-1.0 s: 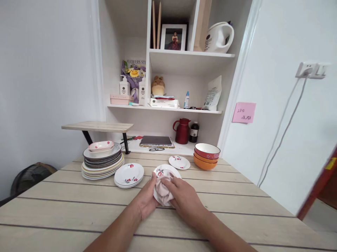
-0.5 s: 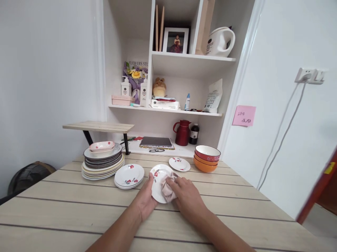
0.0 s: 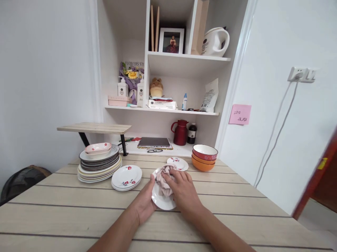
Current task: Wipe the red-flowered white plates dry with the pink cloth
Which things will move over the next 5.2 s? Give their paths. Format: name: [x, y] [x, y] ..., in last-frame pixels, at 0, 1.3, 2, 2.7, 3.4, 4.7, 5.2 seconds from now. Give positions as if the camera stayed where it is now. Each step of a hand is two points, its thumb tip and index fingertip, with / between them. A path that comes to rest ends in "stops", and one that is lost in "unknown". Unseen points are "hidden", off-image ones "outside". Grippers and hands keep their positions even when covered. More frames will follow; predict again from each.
white plate with red flowers: [165, 188] [166, 189] [163, 186] [162, 185] [162, 188] [164, 197] [161, 190]
pink cloth: [165, 181] [177, 188] [166, 182] [167, 191] [162, 177] [158, 183] [155, 197]
left hand: [156, 176]/[166, 174] [158, 176]/[167, 178] [165, 184]/[164, 177] [158, 177]/[163, 175] [149, 176]/[162, 175] [153, 179]/[166, 178] [149, 177]/[164, 178]
right hand: [171, 187]/[162, 174] [182, 187]/[170, 179] [174, 195]/[170, 166] [176, 193]/[168, 190] [168, 178]/[164, 177] [163, 186]/[154, 178] [165, 196]/[153, 188]

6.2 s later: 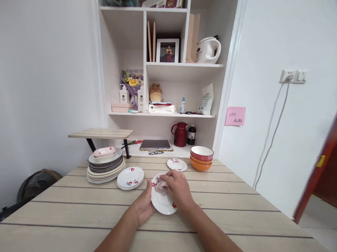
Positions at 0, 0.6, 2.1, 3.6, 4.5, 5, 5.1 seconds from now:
pink cloth: [162, 185] [156, 194] [166, 184] [156, 196] [172, 186] [165, 199] [161, 197]
right hand: [168, 184]/[160, 177] [161, 195]/[148, 186] [170, 182]/[161, 177] [161, 199]/[149, 194] [177, 185]/[167, 179] [170, 202]/[158, 198] [166, 198]/[155, 195]

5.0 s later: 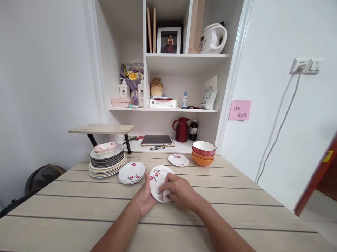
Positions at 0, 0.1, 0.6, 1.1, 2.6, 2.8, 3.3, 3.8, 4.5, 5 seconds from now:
pink cloth: [166, 193] [162, 191] [168, 185] [163, 177] [160, 181] [158, 186] [159, 190] [159, 195] [164, 200] [172, 197]
right hand: [171, 196]/[159, 192] [167, 192]/[156, 189] [173, 187]/[164, 183] [169, 178]/[160, 171] [163, 182]/[156, 172] [162, 186]/[153, 180] [164, 192]/[152, 187] [167, 197]/[152, 193] [171, 201]/[156, 200] [180, 198]/[164, 196]

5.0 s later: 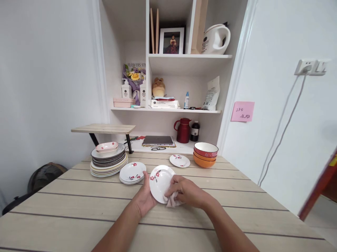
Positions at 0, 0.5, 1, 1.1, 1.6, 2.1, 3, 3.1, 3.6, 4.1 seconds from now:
white plate with red flowers: [163, 184] [163, 184] [163, 184] [163, 184] [165, 185] [167, 188] [169, 190] stops
pink cloth: [173, 198] [179, 176] [190, 175] [190, 175] [171, 182] [169, 180] [166, 181] [166, 181] [164, 182] [163, 184]
left hand: [148, 172]/[168, 173] [148, 171]/[164, 173] [148, 171]/[162, 173] [148, 171]/[162, 173] [149, 171]/[167, 172] [152, 173]/[168, 174] [154, 175]/[171, 178] stops
right hand: [181, 199]/[165, 197] [184, 175]/[175, 169] [187, 166]/[185, 161] [187, 166]/[185, 162] [179, 184]/[170, 175] [176, 182]/[169, 176] [175, 182]/[164, 175] [174, 181]/[163, 175] [172, 182]/[160, 176] [171, 183]/[158, 177]

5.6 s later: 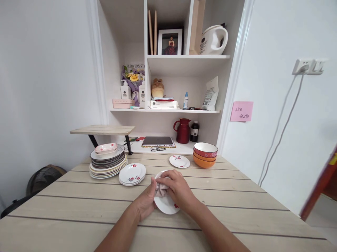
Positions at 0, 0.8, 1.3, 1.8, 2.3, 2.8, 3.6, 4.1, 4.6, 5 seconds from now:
white plate with red flowers: [167, 193] [167, 193] [167, 193] [167, 193] [168, 193] [165, 188] [156, 178] [165, 191] [160, 182] [166, 190]
pink cloth: [162, 188] [161, 188] [162, 188] [161, 189] [161, 189] [169, 182] [160, 196] [161, 184] [159, 192] [162, 186]
left hand: [154, 177]/[168, 176] [154, 177]/[169, 177] [154, 176]/[170, 179] [154, 177]/[169, 178] [154, 177]/[169, 177] [150, 174]/[166, 174] [142, 171]/[156, 168] [151, 174]/[171, 177] [145, 172]/[165, 173] [152, 175]/[169, 176]
right hand: [169, 186]/[155, 182] [168, 185]/[155, 182] [169, 185]/[156, 182] [170, 186]/[155, 182] [170, 186]/[155, 181] [176, 182]/[164, 176] [167, 194]/[153, 186] [168, 183]/[161, 179] [166, 188]/[157, 187] [166, 185]/[158, 184]

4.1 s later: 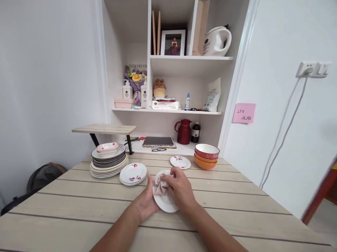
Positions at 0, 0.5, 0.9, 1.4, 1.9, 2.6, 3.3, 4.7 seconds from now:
white plate with red flowers: [166, 191] [161, 183] [167, 190] [162, 186] [164, 188] [162, 186] [165, 189] [165, 189]
pink cloth: [162, 185] [160, 192] [163, 187] [158, 187] [166, 191] [163, 186] [169, 193] [163, 185]
left hand: [152, 174]/[172, 178] [146, 172]/[166, 174] [153, 175]/[170, 177] [148, 173]/[166, 174] [150, 173]/[169, 175] [147, 172]/[167, 173] [151, 173]/[171, 177] [150, 173]/[168, 176]
right hand: [169, 184]/[162, 180] [167, 189]/[158, 187] [167, 186]/[159, 184] [163, 187]/[157, 182] [170, 186]/[160, 170] [169, 195]/[161, 175] [173, 176]/[172, 165] [167, 192]/[161, 180]

